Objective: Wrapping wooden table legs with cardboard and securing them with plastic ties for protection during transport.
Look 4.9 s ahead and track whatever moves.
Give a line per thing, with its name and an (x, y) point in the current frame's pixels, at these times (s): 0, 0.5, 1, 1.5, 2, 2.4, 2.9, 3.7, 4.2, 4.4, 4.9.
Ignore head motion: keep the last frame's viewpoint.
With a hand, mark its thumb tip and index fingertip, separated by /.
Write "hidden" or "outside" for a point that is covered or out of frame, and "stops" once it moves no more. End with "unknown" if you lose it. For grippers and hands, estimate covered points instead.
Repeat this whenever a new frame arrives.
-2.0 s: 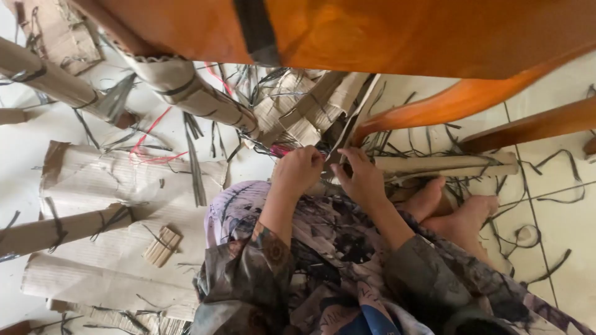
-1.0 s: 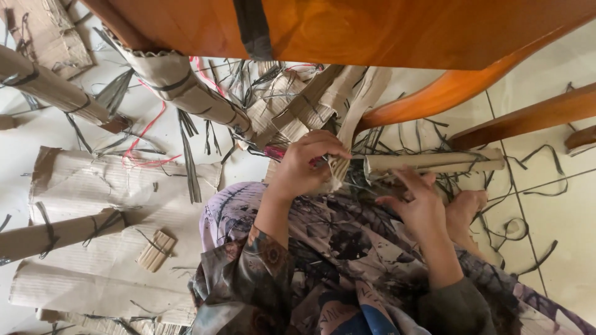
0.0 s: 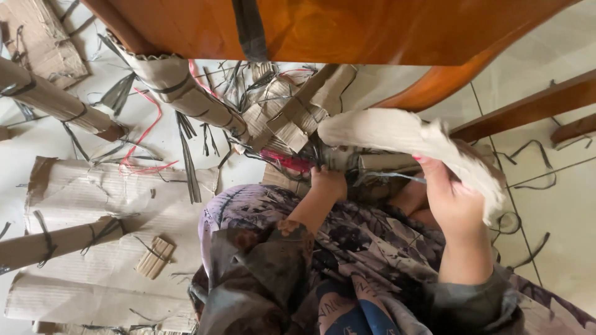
long corrugated cardboard strip: (419, 138) (424, 127) (435, 139) (433, 138) (393, 132) (400, 105) (407, 102) (399, 112) (422, 96) (427, 94) (437, 86)
dark grey plastic tie: (391, 176) (410, 157) (422, 165) (415, 171) (398, 158) (395, 145) hidden hidden hidden hidden hidden
left hand: (343, 195)/(339, 180) (315, 173)/(304, 166) (324, 182)/(308, 158) (336, 168)/(340, 132) (318, 165)/(304, 150) (361, 151)/(342, 121) (367, 132)/(347, 119) (391, 149)/(350, 99) (402, 98)/(386, 91) (414, 101)/(401, 99) (421, 87)/(418, 61)
right hand: (422, 152)/(429, 141) (435, 137)/(441, 127) (460, 145)/(451, 155) (454, 135)/(444, 140) (412, 127)/(414, 121) (414, 117)/(439, 114) (389, 198)/(387, 186) (448, 152)/(446, 135) (473, 100)/(479, 102) (471, 96)/(475, 93) (426, 94)/(437, 85)

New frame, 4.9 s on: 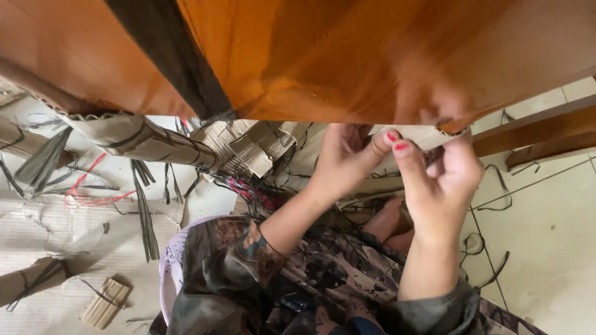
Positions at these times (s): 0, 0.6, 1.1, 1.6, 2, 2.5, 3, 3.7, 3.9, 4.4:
dark grey plastic tie: hidden (342, 193) (403, 141) (452, 179) (455, 178) (399, 181) (407, 164) (425, 151) (421, 153) (420, 158)
left hand: (394, 135)/(390, 108) (375, 153)/(380, 146) (409, 180)/(430, 171) (417, 175)/(432, 164) (417, 173)/(443, 166) (408, 174)/(424, 166) (409, 156)/(420, 145) (412, 172)/(420, 159) (415, 172)/(412, 148) (420, 204)/(402, 211)
right hand: (400, 144)/(410, 134) (400, 126)/(417, 120) (447, 155)/(459, 140) (447, 173)/(449, 172) (428, 198)/(439, 190) (429, 160)/(439, 162) (444, 159)/(428, 160) (436, 161)/(433, 167) (433, 166)/(427, 168) (433, 170)/(430, 165)

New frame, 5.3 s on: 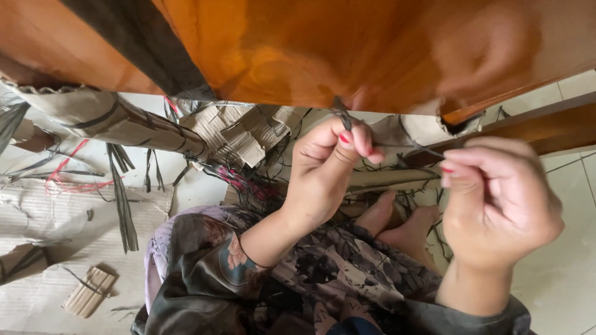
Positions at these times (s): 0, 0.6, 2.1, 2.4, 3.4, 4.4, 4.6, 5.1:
dark grey plastic tie: (413, 144) (415, 138) (411, 148) (424, 160) (431, 157) (407, 144) (411, 145) (406, 151)
left hand: (358, 137)/(364, 153) (342, 122)/(348, 133) (395, 157)/(413, 156) (426, 152)/(424, 143) (419, 159)/(433, 143) (378, 174)/(406, 152) (381, 156)/(373, 127) (397, 153)/(379, 157)
right hand: (457, 153)/(456, 155) (466, 155)/(458, 167) (431, 136)/(461, 195) (431, 134)/(460, 191) (425, 156)/(441, 159) (413, 162)/(417, 148) (419, 155)/(412, 150) (404, 163)/(414, 150)

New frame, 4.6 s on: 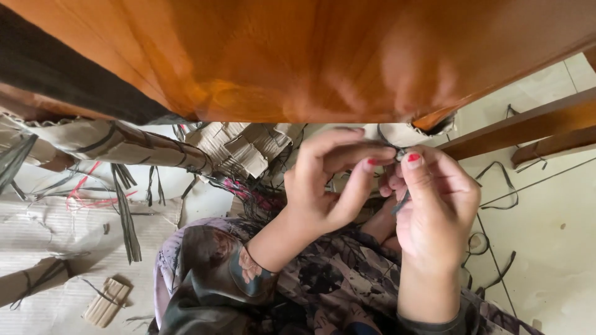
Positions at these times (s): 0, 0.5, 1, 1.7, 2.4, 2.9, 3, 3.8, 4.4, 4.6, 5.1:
long corrugated cardboard strip: (386, 136) (386, 136) (386, 136) (386, 136) (386, 136) (386, 136) (386, 136) (373, 138) (375, 139) (374, 140) (381, 140)
dark grey plastic tie: hidden hidden hidden hidden (325, 213) (322, 202) (316, 185) (355, 117) (349, 137) (347, 144) (345, 152)
left hand: (368, 165)/(357, 138) (387, 161)/(367, 166) (320, 141)/(312, 135) (295, 192)/(301, 187) (316, 214)/(325, 204) (308, 181)/(311, 139) (304, 169)/(304, 136) (336, 121)/(360, 118) (343, 147)/(348, 134) (338, 146)/(343, 140) (344, 175)/(347, 176)
right hand: (409, 162)/(403, 157) (395, 171)/(405, 156) (426, 173)/(454, 150) (320, 240)/(317, 232) (352, 213)/(348, 208) (343, 222)/(334, 223) (358, 224)/(355, 221) (390, 130)/(384, 134) (394, 138)/(390, 143) (387, 146)/(380, 154) (365, 160)/(380, 160)

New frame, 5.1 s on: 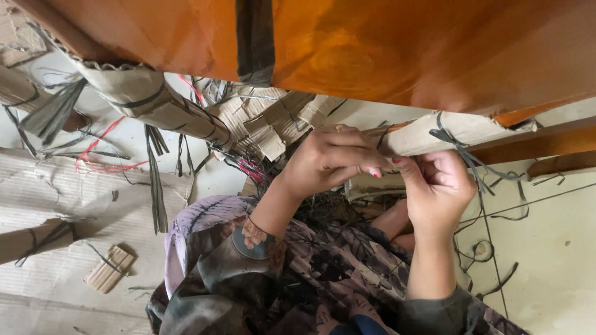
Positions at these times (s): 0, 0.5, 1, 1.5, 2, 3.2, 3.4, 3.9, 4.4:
dark grey plastic tie: (383, 144) (365, 163) (372, 171) (393, 147) (418, 163) (407, 164) (404, 161) (409, 152) (402, 146)
left hand: (385, 168)/(388, 170) (357, 154)/(361, 160) (360, 161)/(364, 179) (421, 203)/(417, 207) (395, 168)/(416, 161) (406, 168)/(409, 162) (404, 161)/(403, 155) (402, 156)/(401, 148) (374, 158)/(372, 152)
right hand: (399, 155)/(414, 156) (377, 134)/(427, 122) (381, 115)/(441, 111) (384, 158)/(451, 141) (433, 162)/(459, 147) (400, 177)/(416, 169) (406, 169)/(411, 173) (406, 153)/(404, 162) (412, 168)/(412, 173)

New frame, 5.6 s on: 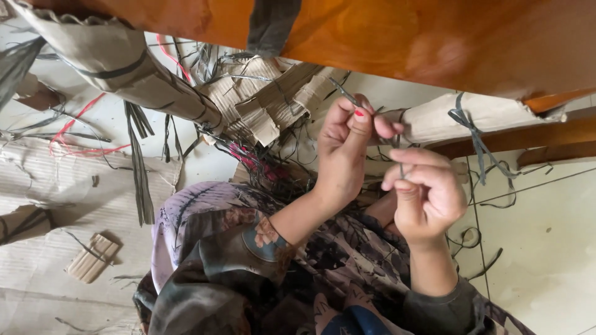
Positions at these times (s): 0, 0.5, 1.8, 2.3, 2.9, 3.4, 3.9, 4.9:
dark grey plastic tie: (395, 141) (399, 131) (408, 152) (398, 145) (399, 140) (409, 146) (404, 137) (414, 138)
left hand: (364, 113)/(369, 118) (352, 91)/(353, 104) (404, 160)/(409, 148) (394, 151)/(406, 141) (392, 175)/(413, 146) (407, 153)/(387, 94) (378, 126)/(376, 118) (277, 130)/(298, 126)
right hand: (404, 177)/(400, 174) (419, 141)/(425, 159) (403, 162)/(420, 160) (408, 149)/(415, 148) (404, 160)/(415, 149) (419, 156)/(424, 145) (441, 156)/(463, 167) (286, 169)/(285, 160)

